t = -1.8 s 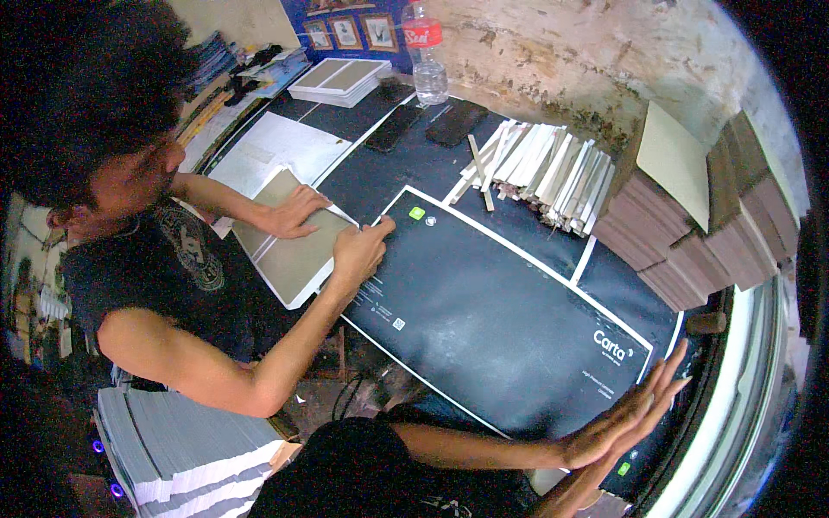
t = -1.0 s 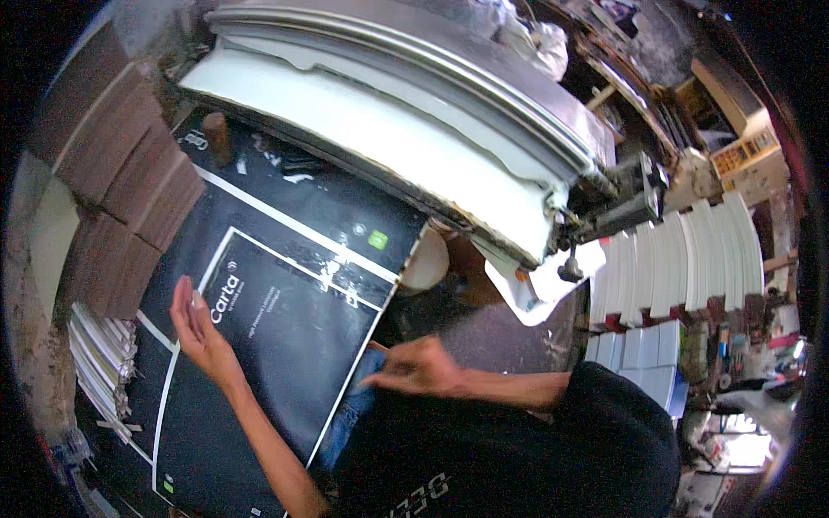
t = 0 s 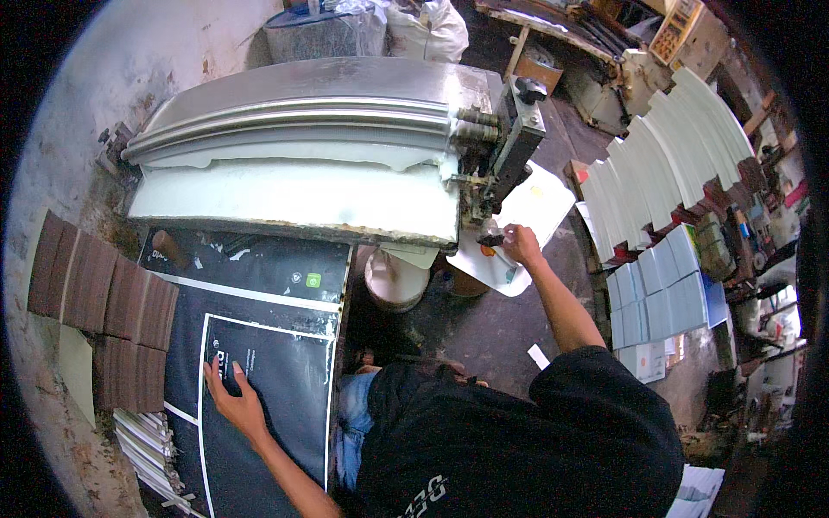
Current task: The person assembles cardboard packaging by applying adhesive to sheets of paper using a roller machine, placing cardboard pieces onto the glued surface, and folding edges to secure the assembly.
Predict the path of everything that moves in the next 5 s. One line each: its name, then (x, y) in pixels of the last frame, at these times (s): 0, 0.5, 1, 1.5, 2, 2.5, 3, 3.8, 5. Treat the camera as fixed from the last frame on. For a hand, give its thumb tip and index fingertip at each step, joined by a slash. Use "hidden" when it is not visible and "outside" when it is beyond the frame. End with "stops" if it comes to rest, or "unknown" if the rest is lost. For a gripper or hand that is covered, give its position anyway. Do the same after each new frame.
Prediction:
white printed paper sheet with Shell logo: (531, 211) (535, 214) (529, 211) (588, 170) (535, 220) (525, 230) (516, 238) (567, 159) (273, 72)
left hand: (233, 368)/(215, 358) (234, 368)/(217, 359) (233, 369)/(217, 359) (232, 367)/(216, 358) (229, 370)/(213, 360) (229, 372)/(210, 363) outside/(550, 489) (307, 351)/(284, 298) (223, 104)/(237, 107)
right hand: (498, 245)/(503, 233) (522, 252)/(519, 270) (516, 239)/(526, 252) (618, 128)/(625, 122) (541, 151)/(535, 146) (500, 182)/(511, 154) (491, 256)/(492, 232) (590, 146)/(593, 142) (259, 84)/(259, 76)

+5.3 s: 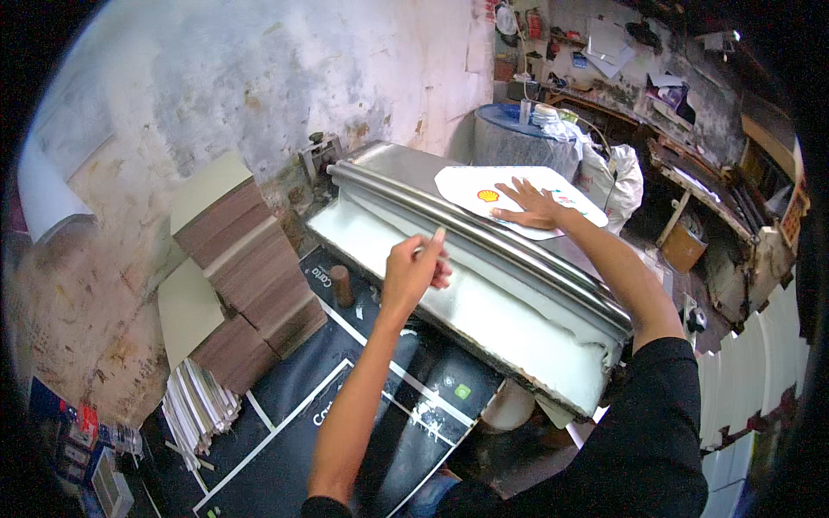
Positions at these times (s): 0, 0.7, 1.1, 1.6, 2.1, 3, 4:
white printed paper sheet with Shell logo: (516, 198) (526, 199) (520, 206) (519, 206) (494, 236) (351, 455) (342, 458)
left hand: (442, 231)/(443, 255) (440, 292)/(424, 260) (474, 265)/(465, 240) (476, 265)/(481, 247) (436, 299)/(442, 288) (216, 478)/(187, 437) (275, 495)/(233, 483)
right hand: (493, 215)/(499, 186) (505, 218)/(505, 187) (502, 223)/(498, 192) (500, 223)/(496, 194) (507, 194)/(497, 186) (412, 360)/(390, 330) (209, 310)/(203, 303)

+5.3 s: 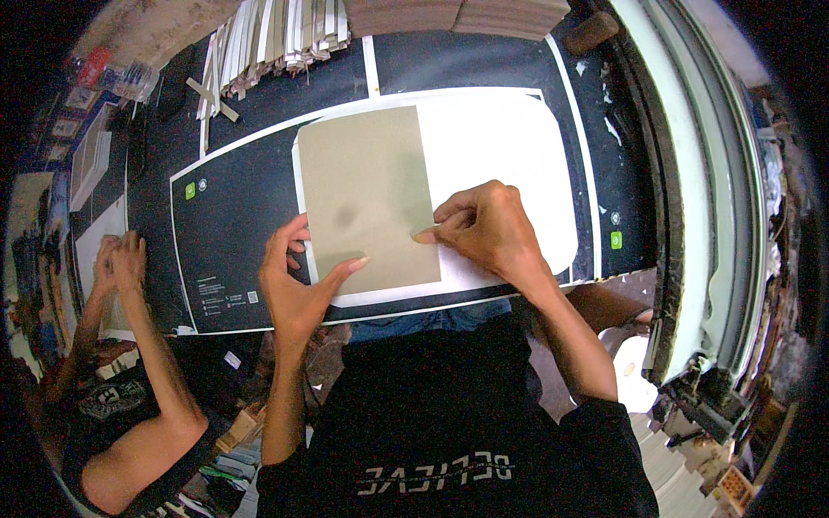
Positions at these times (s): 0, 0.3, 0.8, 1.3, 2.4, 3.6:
left hand: (356, 265)/(308, 219) (359, 266)/(313, 220) (362, 266)/(311, 219) (364, 268)/(312, 221) (419, 192)/(391, 138) (419, 190)/(393, 136)

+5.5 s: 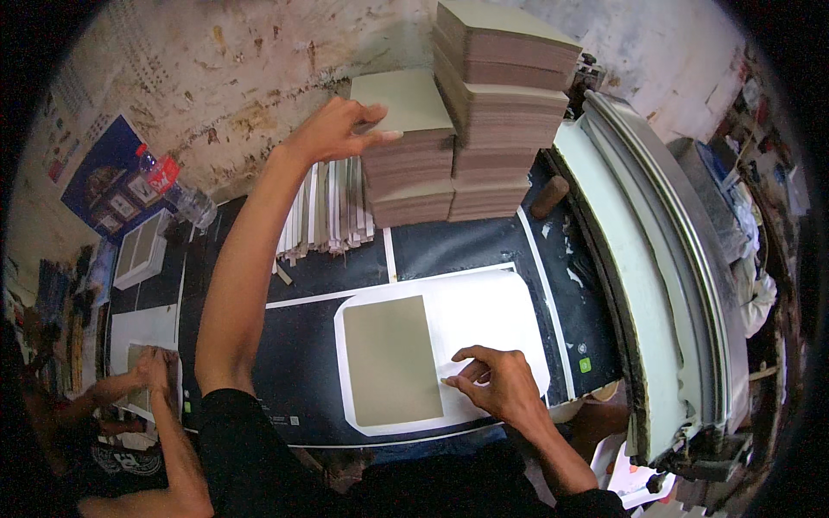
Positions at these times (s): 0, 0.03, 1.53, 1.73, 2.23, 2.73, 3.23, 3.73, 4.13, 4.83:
grey cardboard panel: (402, 101) (402, 101) (506, 421) (524, 324) (489, 343) stops
left hand: (392, 140)/(378, 113) (391, 139)/(379, 114) (437, 416)/(467, 413) (415, 329)/(410, 298) (461, 373)/(446, 316) unknown
right hand: (456, 382)/(459, 362) (456, 382)/(459, 363) (543, 376)/(521, 341) (557, 328)/(560, 308) (527, 348)/(537, 330) (526, 347)/(537, 329) (516, 361)/(539, 327) (513, 363)/(538, 329) (492, 376)/(498, 303) (493, 380)/(487, 314)

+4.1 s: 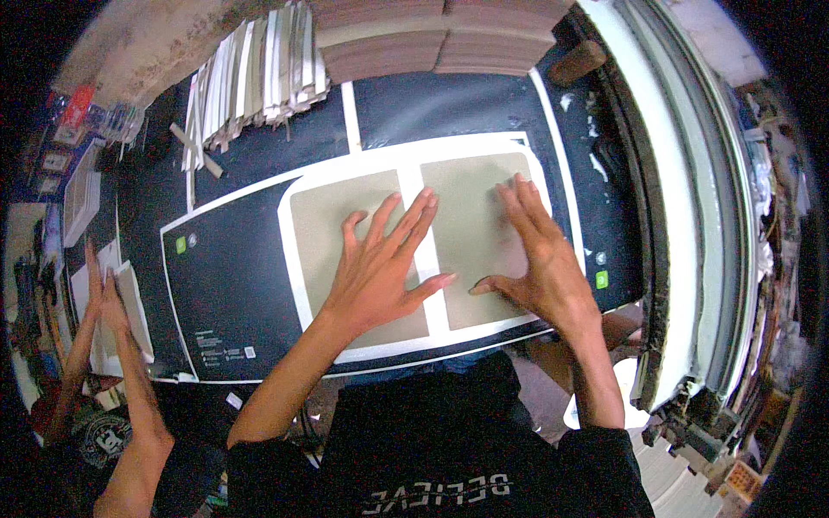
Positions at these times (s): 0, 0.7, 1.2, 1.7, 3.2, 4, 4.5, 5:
right hand: (491, 282)/(506, 187) (491, 285)/(489, 199) (492, 301)/(487, 194) (492, 306)/(489, 196) (445, 248)/(444, 193) unknown

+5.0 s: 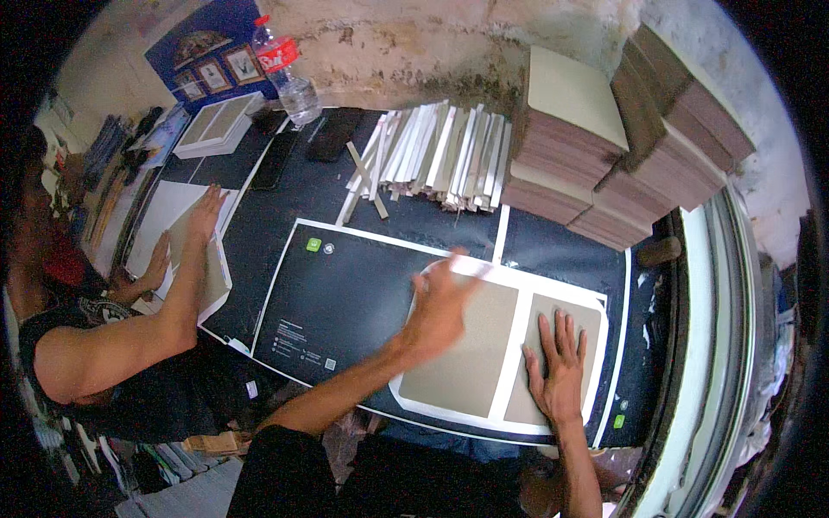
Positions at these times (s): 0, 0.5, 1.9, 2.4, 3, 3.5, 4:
narrow cardboard spine strip: (367, 180) (355, 184) (547, 336) (551, 339) (548, 331) (506, 350) (497, 348)
left hand: (452, 298)/(464, 262) (373, 216)/(362, 234) (478, 317)/(483, 303) (369, 166)/(342, 148) (428, 229)/(418, 213) (487, 335)/(489, 309) (492, 360)/(502, 311)
right hand: (530, 354)/(545, 317) (527, 350)/(545, 314) (520, 403)/(524, 399) (528, 403)/(532, 403) (528, 398)/(532, 397) (492, 417)/(493, 416) (482, 417)/(481, 413)

